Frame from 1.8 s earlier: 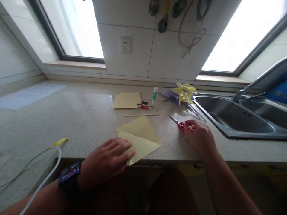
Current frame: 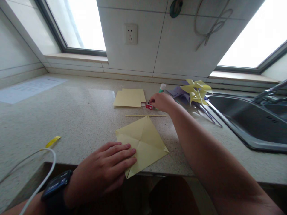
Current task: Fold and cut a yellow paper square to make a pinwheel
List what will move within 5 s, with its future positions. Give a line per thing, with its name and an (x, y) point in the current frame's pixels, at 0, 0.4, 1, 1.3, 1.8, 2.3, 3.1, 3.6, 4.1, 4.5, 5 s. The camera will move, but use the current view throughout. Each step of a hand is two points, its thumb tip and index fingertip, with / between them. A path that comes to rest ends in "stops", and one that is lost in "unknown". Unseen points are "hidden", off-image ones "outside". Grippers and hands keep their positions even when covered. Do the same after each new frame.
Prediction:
creased yellow paper square with diagonal cuts: (140, 142) (141, 142) (140, 141) (136, 139) stops
small metal thumbtack: hidden hidden hidden hidden (159, 125) (159, 126) (158, 123) (156, 122) (155, 118) (155, 118) (151, 119)
left hand: (125, 169)/(138, 161) (125, 170)/(138, 161) (124, 170)/(138, 161) (125, 170)/(136, 158) (124, 168)/(136, 156) (126, 168)/(135, 156) (126, 168)/(134, 155) (126, 168)/(134, 155) (126, 168)/(133, 156) (125, 169)/(133, 158) (129, 157)/(132, 158)

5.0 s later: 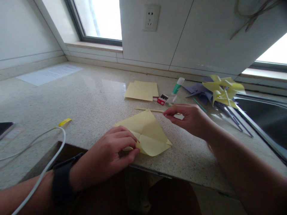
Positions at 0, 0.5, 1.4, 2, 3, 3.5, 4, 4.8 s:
creased yellow paper square with diagonal cuts: (144, 132) (149, 125) (147, 123) (145, 122) (141, 120) (140, 120) stops
small metal thumbtack: (164, 115) (160, 118) (154, 121) (153, 129) (150, 131) stops
left hand: (137, 152)/(140, 153) (145, 127)/(144, 132) (145, 131)/(143, 135) (146, 131)/(145, 133) (147, 134)/(146, 135) (146, 133)/(148, 130) (145, 133)/(149, 129) (144, 133)/(147, 131)
right hand: (168, 117)/(164, 116) (164, 121)/(161, 119) (157, 123)/(154, 124) (155, 131)/(155, 130) (153, 133)/(152, 134) (153, 132)/(152, 133) (153, 132)/(150, 133) (152, 132)/(153, 133)

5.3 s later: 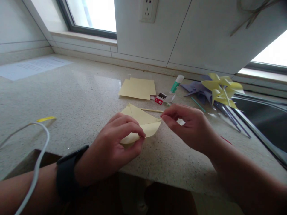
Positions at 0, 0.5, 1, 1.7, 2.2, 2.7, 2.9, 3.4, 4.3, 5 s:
creased yellow paper square with diagonal cuts: (139, 122) (144, 129) (145, 127) (144, 127) (145, 126) (142, 125) (143, 130) (144, 134) (148, 129) (146, 130)
small metal thumbtack: (145, 137) (147, 154) (144, 142) (142, 132) (143, 131) (143, 139) hidden hidden (146, 139) (147, 139)
left hand: (140, 138)/(145, 140) (141, 154)/(148, 156) (140, 144)/(141, 146) (143, 132)/(140, 135) (144, 132)/(141, 135) (140, 140)/(143, 140) (137, 153)/(145, 155) (136, 153)/(146, 157) (142, 140)/(145, 140) (143, 141)/(145, 140)
right hand: (163, 118)/(162, 120) (162, 124)/(159, 121) (163, 123)/(160, 123) (151, 154)/(144, 149) (149, 158)/(137, 148) (171, 117)/(166, 116) (168, 123)/(158, 120) (163, 132)/(156, 132) (158, 131)/(159, 133) (151, 138)/(151, 138)

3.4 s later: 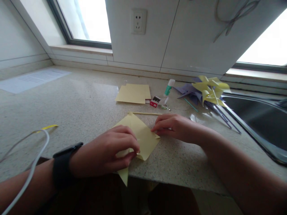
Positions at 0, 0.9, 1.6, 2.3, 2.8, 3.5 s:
left hand: (132, 154)/(141, 156) (137, 142)/(140, 141) (138, 142)/(139, 141) (138, 142)/(138, 139) (138, 145)/(139, 144) (140, 158)/(145, 159)
right hand: (157, 133)/(152, 134) (151, 132)/(152, 134) (145, 139)/(145, 139) (143, 142)/(145, 142) (144, 144)/(145, 144) (152, 137)/(141, 119)

